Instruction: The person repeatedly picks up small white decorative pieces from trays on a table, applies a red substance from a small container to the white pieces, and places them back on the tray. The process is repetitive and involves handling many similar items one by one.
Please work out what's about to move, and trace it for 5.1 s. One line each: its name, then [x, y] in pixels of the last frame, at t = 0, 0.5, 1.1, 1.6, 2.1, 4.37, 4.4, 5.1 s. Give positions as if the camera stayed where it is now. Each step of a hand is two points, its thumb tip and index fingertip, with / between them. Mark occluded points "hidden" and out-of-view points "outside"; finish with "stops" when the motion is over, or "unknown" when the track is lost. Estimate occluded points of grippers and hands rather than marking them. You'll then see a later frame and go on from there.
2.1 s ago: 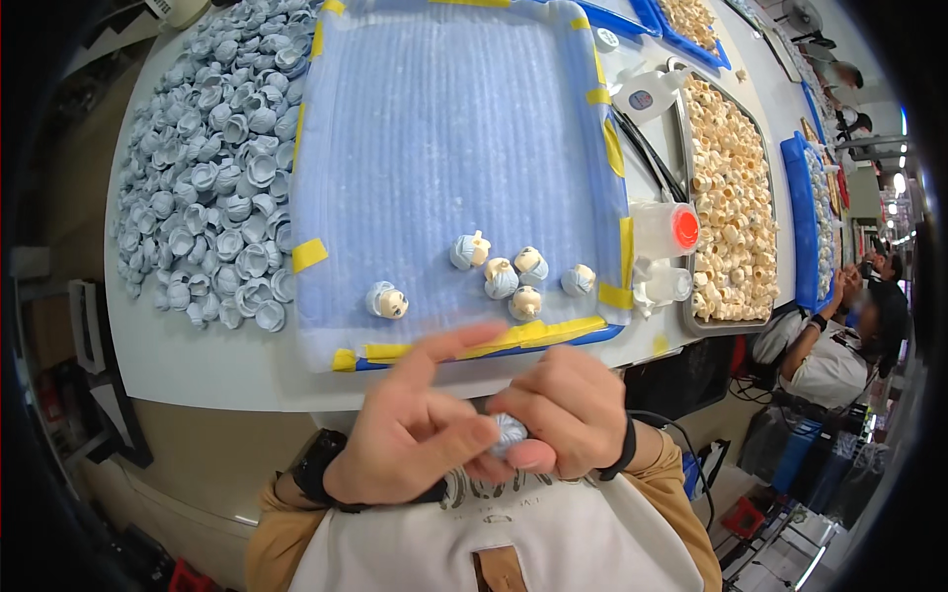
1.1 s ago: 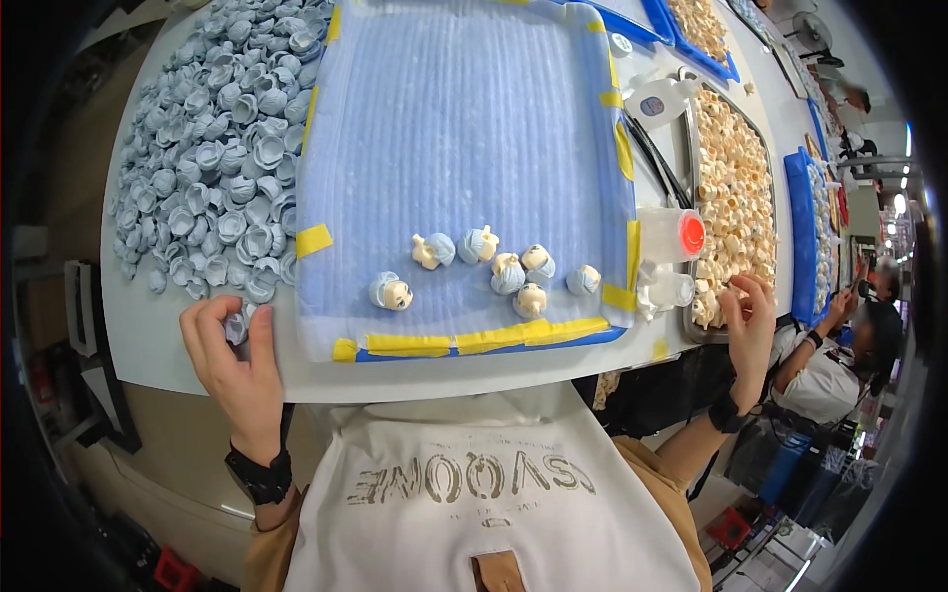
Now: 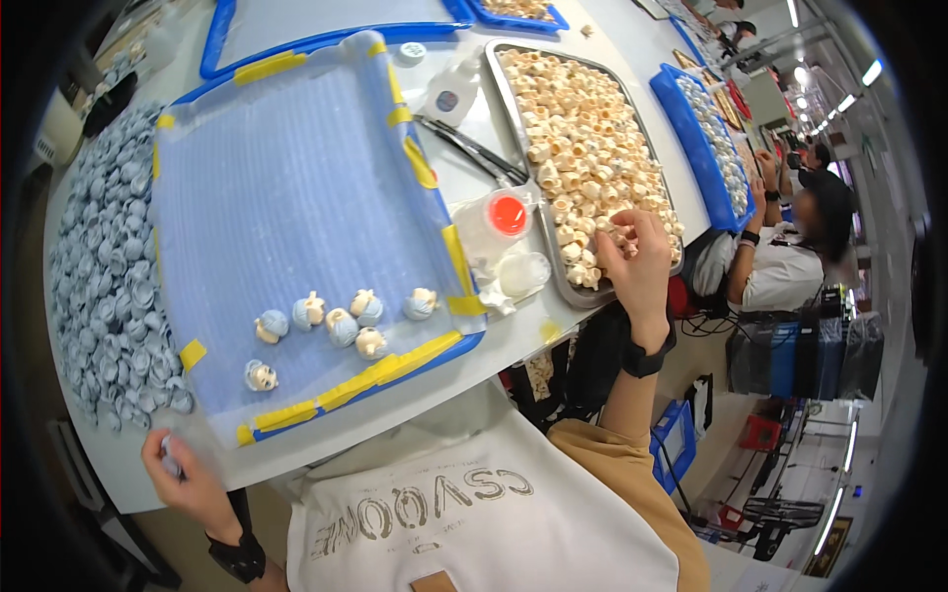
cream doll face piece: [618, 237] [562, 299] [345, 497] [553, 235] [544, 237] [349, 455] [350, 454] [394, 312]
light blue doll hair piece: [172, 457] [304, 512] [298, 480] [290, 451] [279, 439] [327, 449] [328, 452] [391, 326]
light blue doll hair piece: hidden hidden hidden hidden [274, 469] hidden hidden [274, 443]
left hand: [165, 441]/[158, 430] [299, 484]/[337, 462] [356, 520]/[342, 471] [272, 467]/[319, 429] [243, 438]/[296, 407] [304, 428]/[358, 431] [302, 425]/[359, 436] [278, 455]/[281, 418]
right hand: [609, 233]/[623, 224] [328, 509]/[316, 497] [367, 505]/[348, 476] [555, 248]/[553, 230] [537, 254]/[553, 229] [352, 461]/[327, 426] [349, 462]/[326, 425] [422, 402]/[420, 340]

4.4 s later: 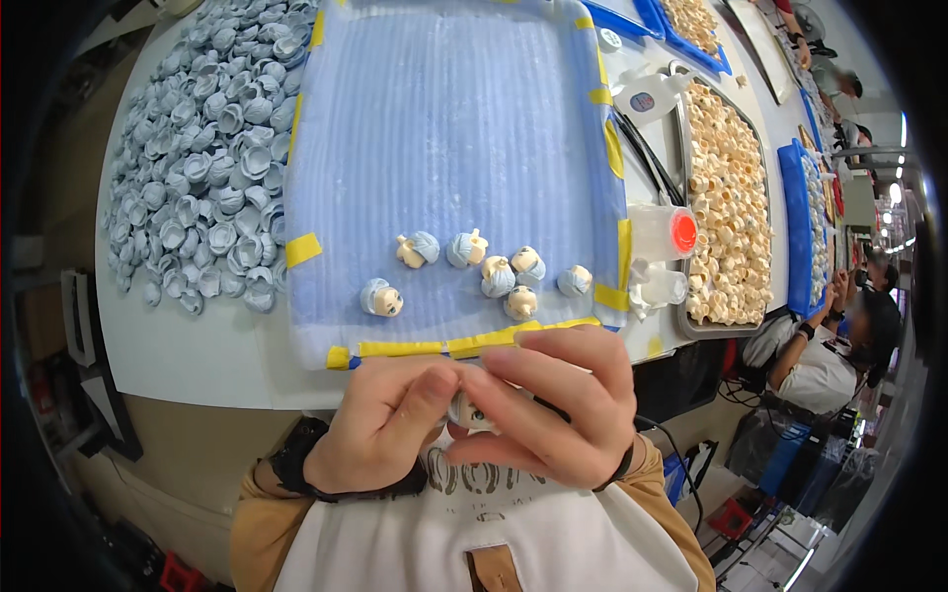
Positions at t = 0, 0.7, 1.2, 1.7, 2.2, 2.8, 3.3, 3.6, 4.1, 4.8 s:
cream doll face piece: [472, 413] [549, 280] stops
light blue doll hair piece: [455, 407] [549, 294] stops
cream doll face piece: hidden hidden hidden [744, 267] [489, 429] [717, 288] [694, 256] [686, 258] [687, 254] [554, 422]
light blue doll hair piece: hidden [385, 380] [415, 386] [418, 384] [448, 426] [446, 394] [453, 391] [452, 390] [455, 390] [485, 401]
light blue doll hair piece: hidden hidden [397, 416] [381, 404] hidden hidden [408, 406] [407, 405] [410, 403] [421, 405]
left hand: [446, 372]/[483, 395] [386, 395]/[402, 355] [384, 383]/[441, 353] [408, 407]/[438, 355] [475, 458]/[486, 403] [429, 408]/[470, 370] [443, 410]/[464, 367] [442, 407]/[465, 366] [443, 406]/[468, 366] [471, 429]/[483, 364]
right hand: [471, 422]/[480, 379] [557, 377]/[591, 318] [712, 282]/[732, 258] [742, 276]/[752, 259] [503, 457]/[493, 442] [702, 315]/[732, 293] [697, 269]/[709, 256] [680, 273]/[707, 263] [690, 254]/[695, 274] [542, 430]/[574, 401]

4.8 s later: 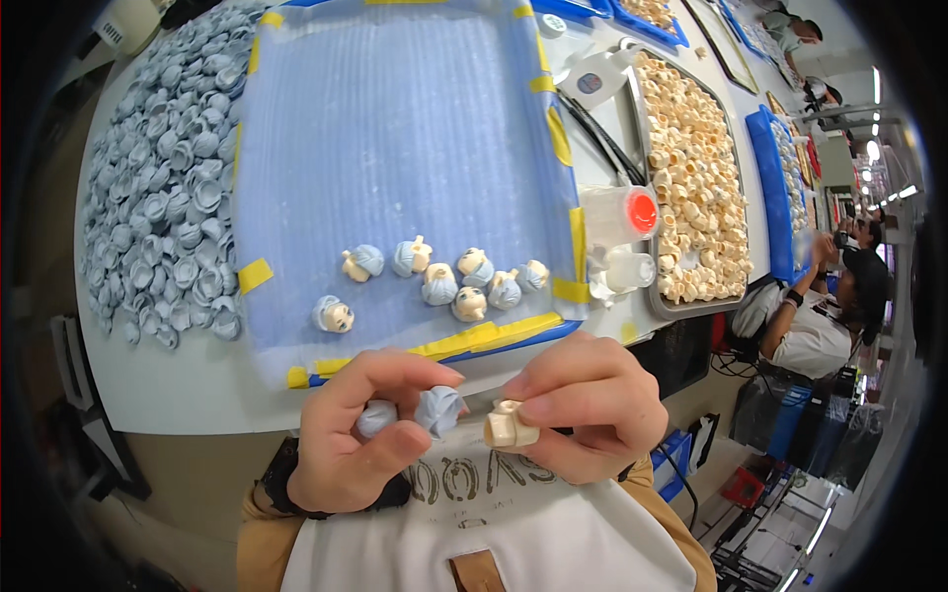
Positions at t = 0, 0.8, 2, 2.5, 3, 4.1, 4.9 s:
cream doll face piece: [510, 426] [488, 428] [655, 235] [647, 233] [643, 227] [675, 241] [471, 433]
light blue doll hair piece: [438, 410] [432, 425] [437, 418] [437, 417] [429, 416] [418, 413] [438, 416]
left hand: [424, 439]/[436, 373] [448, 463]/[439, 381] [434, 460]/[418, 379] [435, 461]/[421, 379] [428, 467]/[416, 383] [418, 457]/[404, 378] [440, 451]/[436, 381]
right hand: [502, 434]/[523, 405] [494, 463]/[512, 396] [660, 247]/[667, 235] [655, 253]/[658, 236] [644, 247]/[656, 228] [658, 253]/[687, 248] [473, 472]/[501, 413]

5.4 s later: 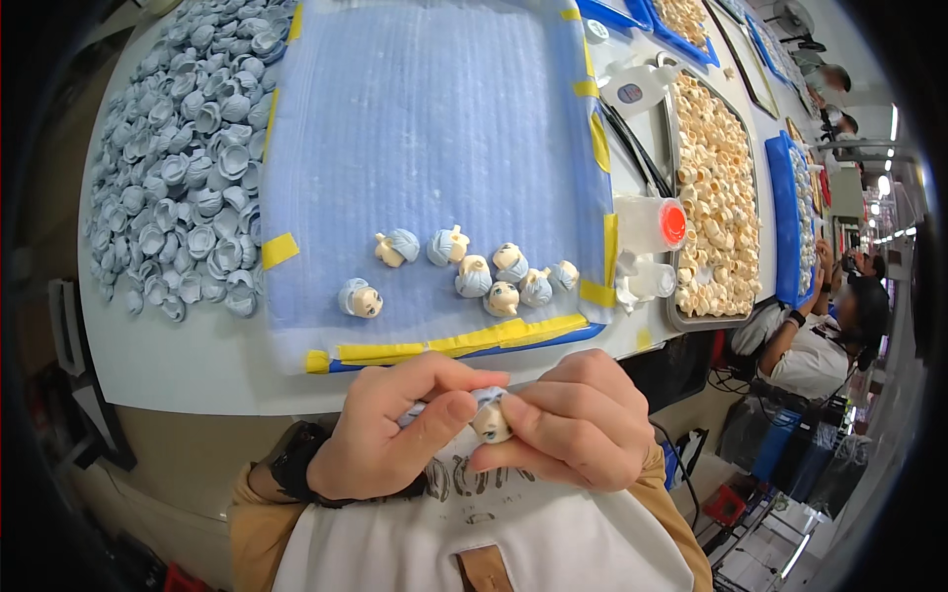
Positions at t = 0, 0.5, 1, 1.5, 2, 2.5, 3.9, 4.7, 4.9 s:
cream doll face piece: [493, 420] [484, 390] [404, 292] stops
light blue doll hair piece: [486, 398] [467, 392] [391, 299] stops
cream doll face piece: hidden hidden hidden [648, 414] [480, 476] [705, 266] [673, 252] [704, 253] [690, 254]
light blue doll hair piece: [413, 413] [259, 374] [392, 389] [480, 432] [463, 419] [445, 405] [432, 399] [424, 398] [424, 398]
left hand: [477, 406]/[489, 383] [196, 364]/[233, 332] [349, 413]/[408, 349] [479, 468]/[507, 424] [478, 509]/[490, 455] [446, 426]/[471, 389] [441, 420]/[459, 382] [429, 420]/[446, 378] [429, 416]/[448, 377]
right hand: [477, 448]/[513, 405] [465, 402]/[479, 358] [705, 292]/[714, 277] [636, 424]/[647, 389] [487, 474]/[470, 433] [706, 286]/[727, 258] [655, 254]/[693, 267] [700, 268]/[717, 247] [697, 274]/[705, 240]

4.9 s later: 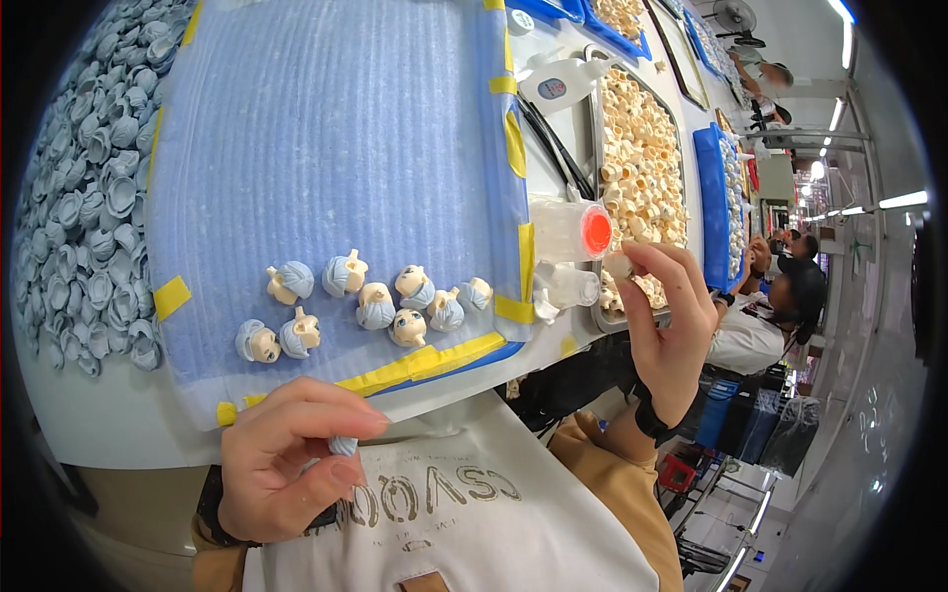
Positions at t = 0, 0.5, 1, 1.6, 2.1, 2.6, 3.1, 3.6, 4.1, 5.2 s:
cream doll face piece: [618, 263] [608, 259] [612, 260] [452, 493] [427, 476] [435, 479] [528, 425] [617, 242] [611, 234] [620, 246]
light blue doll hair piece: [342, 445] [341, 444] [343, 443] [391, 462] [402, 467] [408, 467] [393, 451] [377, 459] [373, 453] [383, 444]
left hand: [350, 464]/[363, 421] [349, 463]/[362, 419] [348, 469]/[359, 415] [388, 498]/[378, 401] [408, 501]/[401, 445] [405, 507]/[381, 459] [394, 482]/[381, 422] [370, 494]/[364, 432] [367, 494]/[358, 439] [367, 485]/[356, 423]
right hand: [626, 282]/[635, 248] [603, 273]/[624, 245] [600, 266]/[634, 263] [446, 499]/[465, 469] [431, 478]/[438, 459] [424, 491]/[444, 456] [514, 428]/[539, 385] [620, 251]/[628, 228] [614, 246]/[620, 222] [616, 262]/[633, 244]

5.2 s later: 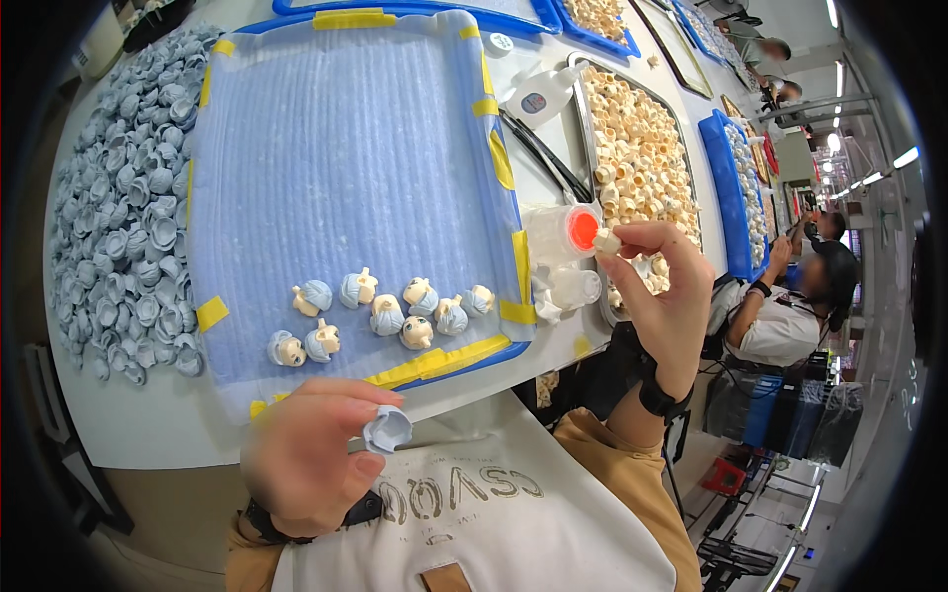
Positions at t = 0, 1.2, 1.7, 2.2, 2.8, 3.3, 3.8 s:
cream doll face piece: [607, 241] [424, 409] [346, 319] stops
light blue doll hair piece: [387, 429] [411, 411] [354, 332] stops
small bunch of light blue doll hair pieces: hidden hidden hidden [142, 366] [215, 413] [340, 463] [353, 443]
cream doll face piece: hidden hidden hidden hidden [662, 267] [659, 325] hidden
left hand: [373, 467]/[363, 410] [290, 491]/[249, 408] [187, 379]/[102, 349] [172, 377]/[129, 354] [127, 471]/[141, 456] [317, 469]/[363, 421] [382, 456]/[404, 425]
right hand: [611, 258]/[625, 238] [428, 420]/[424, 371] [460, 400]/[467, 324] [434, 413]/[424, 363] [653, 269]/[662, 253] [660, 335]/[671, 316] [415, 479]/[388, 446]

